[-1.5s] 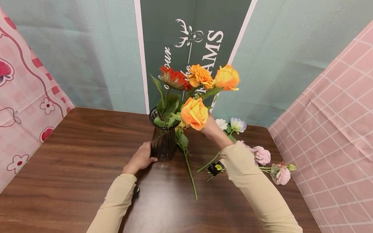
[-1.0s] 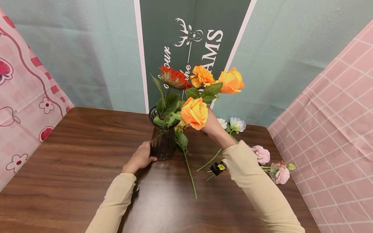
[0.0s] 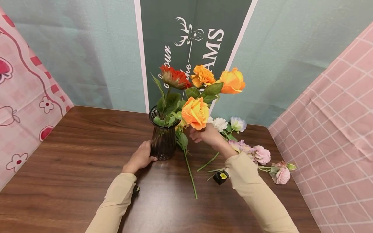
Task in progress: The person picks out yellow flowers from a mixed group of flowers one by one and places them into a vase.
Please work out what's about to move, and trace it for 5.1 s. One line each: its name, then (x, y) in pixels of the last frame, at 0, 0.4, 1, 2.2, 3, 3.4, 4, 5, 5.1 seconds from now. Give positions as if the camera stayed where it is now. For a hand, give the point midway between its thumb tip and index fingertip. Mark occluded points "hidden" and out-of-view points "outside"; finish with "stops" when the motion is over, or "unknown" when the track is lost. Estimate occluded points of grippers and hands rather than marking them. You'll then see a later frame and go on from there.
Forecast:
yellow-orange rose: (184, 149) (184, 149) (184, 149) (184, 149) (187, 152) (188, 152) (192, 149) (203, 145) (204, 144)
right hand: (195, 134) (195, 148) (192, 157) (189, 160) (190, 161) (192, 162) (197, 160) (206, 154) (206, 154)

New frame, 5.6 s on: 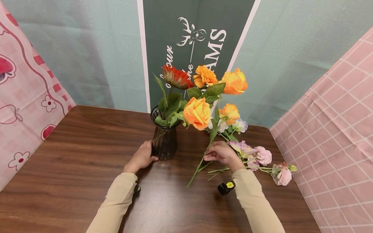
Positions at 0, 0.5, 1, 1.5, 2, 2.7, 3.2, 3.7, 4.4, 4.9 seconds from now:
yellow-orange rose: (210, 142) (214, 140) (217, 139) (220, 140) (223, 139) (225, 137) (227, 131) (229, 127) (236, 121) (242, 115)
right hand: (211, 151) (214, 150) (216, 149) (217, 148) (220, 148) (222, 144) (223, 139) (225, 135) (233, 126) (236, 120)

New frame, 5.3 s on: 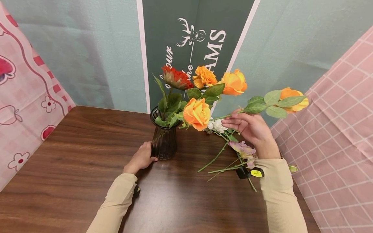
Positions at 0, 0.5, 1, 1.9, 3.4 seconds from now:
yellow-orange rose: (244, 111) (244, 108) (240, 105) (234, 99) (221, 99)
right hand: (237, 116) (233, 113) (228, 110) (220, 107) (200, 106)

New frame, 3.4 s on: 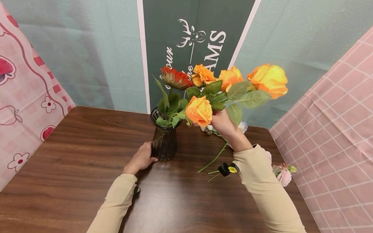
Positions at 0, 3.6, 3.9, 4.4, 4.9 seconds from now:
yellow-orange rose: (221, 100) (210, 95) (209, 94) stops
right hand: (200, 106) (193, 111) (190, 117) stops

